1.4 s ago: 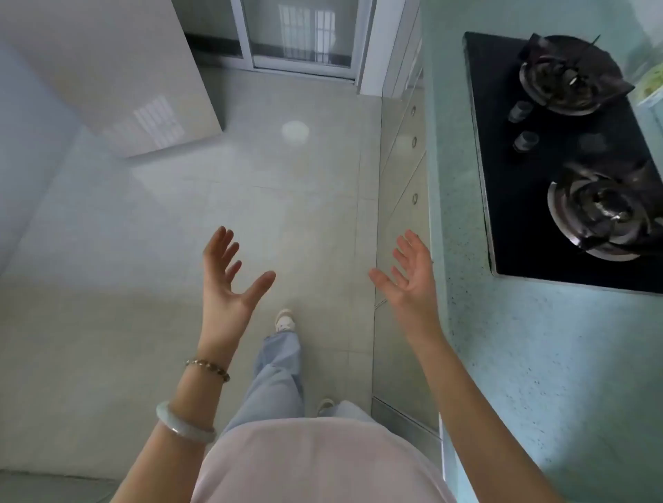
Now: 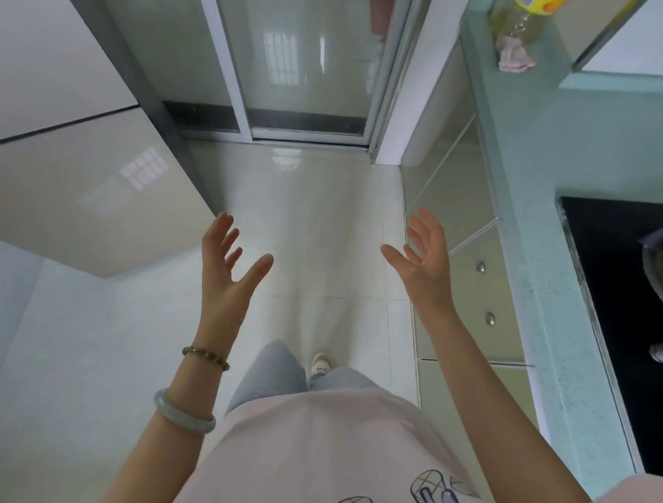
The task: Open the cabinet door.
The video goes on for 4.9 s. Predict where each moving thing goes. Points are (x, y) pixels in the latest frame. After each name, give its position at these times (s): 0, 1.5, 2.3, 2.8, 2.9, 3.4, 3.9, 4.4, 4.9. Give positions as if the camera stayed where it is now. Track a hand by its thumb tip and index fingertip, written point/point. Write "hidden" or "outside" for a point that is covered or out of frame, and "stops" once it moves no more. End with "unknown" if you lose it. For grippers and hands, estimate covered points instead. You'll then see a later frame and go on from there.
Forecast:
left hand: (271, 255)/(232, 213) outside outside outside outside outside (422, 18)/(443, 16) (405, 74)/(423, 70) (398, 138)/(415, 127)
right hand: (382, 247)/(413, 209) (351, 0)/outside outside (388, 9)/(422, 16) (388, 11)/(423, 18) (390, 41)/(424, 50) (422, 58)/(455, 67) (410, 95)/(437, 112) (401, 150)/(423, 158)

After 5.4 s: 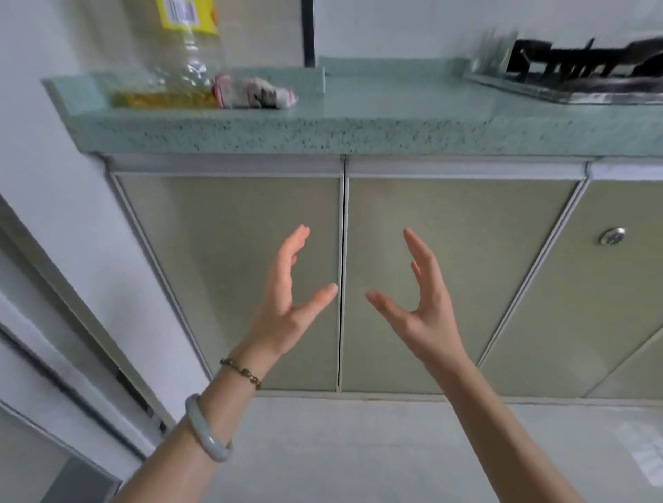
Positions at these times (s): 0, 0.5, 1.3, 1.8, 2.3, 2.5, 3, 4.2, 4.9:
pale green cabinet door, left-hinged: (249, 275) (249, 275) (218, 337) (152, 390) (98, 393) (92, 386) (119, 345) stops
pale green cabinet door, right-hinged: (440, 275) (440, 275) (440, 275) (440, 275) (440, 275) (440, 275) (440, 275) (440, 309) (522, 372)
left hand: (334, 283)/(307, 230) (316, 179)/(302, 170) (242, 221)/(259, 207) (10, 359)/(51, 287) outside outside (68, 339)/outside (376, 315)/(371, 303) (609, 502)/(584, 473)
right hand: (371, 290)/(402, 233) (366, 207)/(395, 134) (342, 241)/(331, 178) (145, 298)/(26, 250) outside outside (126, 271)/(44, 216) (377, 268)/(370, 263) outside

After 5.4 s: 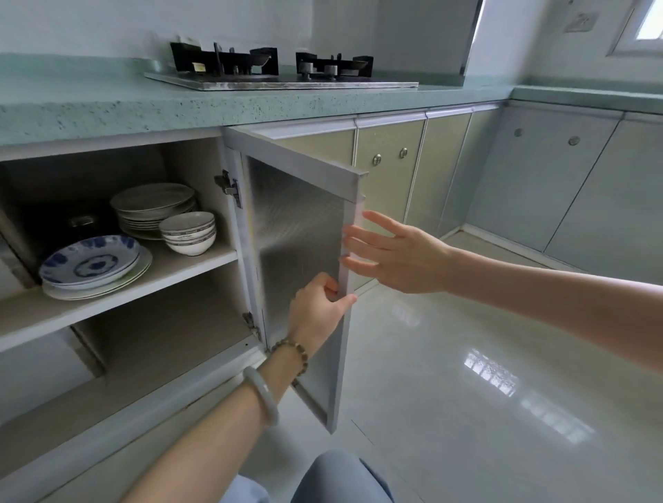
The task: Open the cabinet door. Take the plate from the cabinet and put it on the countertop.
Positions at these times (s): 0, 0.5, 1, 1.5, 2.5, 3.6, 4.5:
pale green cabinet door, right-hinged: (298, 275) (309, 268) (320, 262) stops
blue and white floral plate: (91, 260) (91, 260) (91, 260) (91, 260) (118, 270) (125, 287) (315, 90)
left hand: (356, 293)/(338, 294) (372, 280)/(357, 280) (199, 297)/(191, 300) (22, 304)/(23, 308) (50, 271)/(57, 270) outside outside
right hand: (380, 257)/(354, 245) (400, 258)/(375, 237) (264, 275)/(245, 266) (145, 275)/(134, 267) (126, 261)/(129, 255) (143, 221)/(148, 213) outside

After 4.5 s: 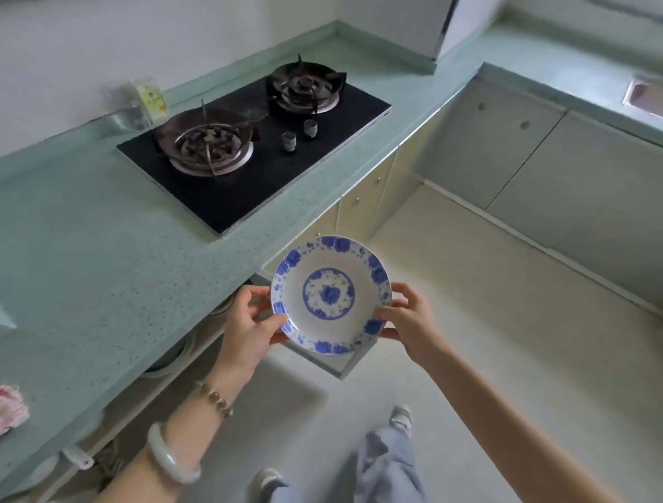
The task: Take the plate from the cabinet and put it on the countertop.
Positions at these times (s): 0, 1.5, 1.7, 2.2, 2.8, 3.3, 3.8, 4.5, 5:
blue and white floral plate: (329, 295) (448, 77) (434, 66) (401, 40) (354, 43) (338, 59) (335, 62) (331, 59) (329, 62)
left hand: (287, 316)/(275, 295) (427, 86)/(421, 76) (418, 74)/(414, 63) (396, 51)/(389, 44) (347, 54)/(342, 47) (328, 73)/(329, 73) (326, 77)/(329, 72) (326, 71)/(324, 66) (329, 72)/(323, 72)
right hand: (374, 316)/(375, 292) (472, 89)/(467, 79) (455, 75)/(450, 68) (419, 43)/(411, 36) (372, 44)/(364, 41) (355, 58)/(350, 52) (352, 61)/(346, 56) (347, 57)/(342, 56) (347, 63)/(343, 66)

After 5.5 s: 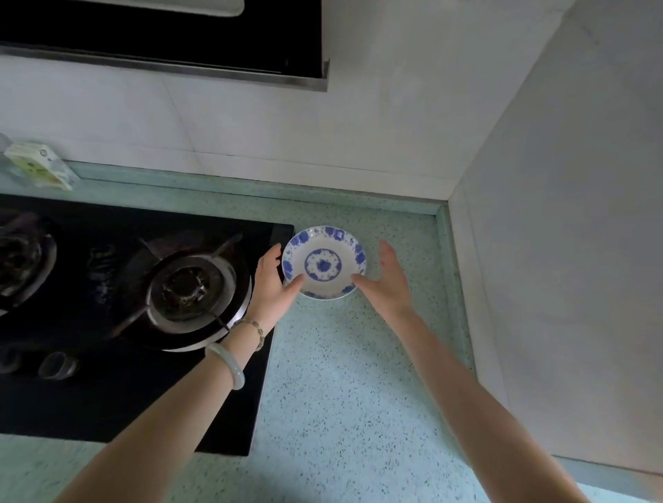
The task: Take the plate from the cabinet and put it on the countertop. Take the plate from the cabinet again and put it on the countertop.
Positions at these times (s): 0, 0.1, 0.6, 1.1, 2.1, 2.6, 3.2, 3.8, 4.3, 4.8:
left hand: (305, 276)/(282, 245) (305, 282)/(269, 244) (288, 356)/(219, 281) (257, 388)/(170, 321) unknown
right hand: (351, 277)/(380, 240) (347, 282)/(380, 238) (358, 344)/(398, 264) (319, 364)/(346, 278) unknown

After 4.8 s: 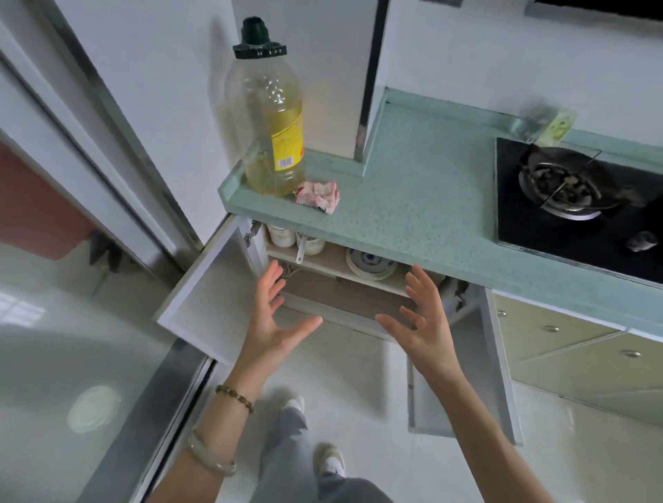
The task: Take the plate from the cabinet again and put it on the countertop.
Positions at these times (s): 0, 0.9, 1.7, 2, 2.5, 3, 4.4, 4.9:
blue and white floral plate: (371, 260) (371, 260) (371, 260) (371, 260) (370, 257) (369, 256) (377, 309) (467, 285)
left hand: (321, 319)/(283, 262) (326, 274)/(309, 244) (346, 290)/(336, 262) (358, 271)/(347, 248) (360, 254)/(360, 251) (353, 257)/(354, 251) (348, 307)/(345, 291) (424, 269)/(430, 249)
right hand: (376, 319)/(410, 268) (366, 283)/(383, 263) (367, 285)/(381, 272) (382, 270)/(392, 258) (382, 267)/(386, 259) (384, 267)/(384, 258) (404, 325)/(413, 317) (503, 326)/(518, 316)

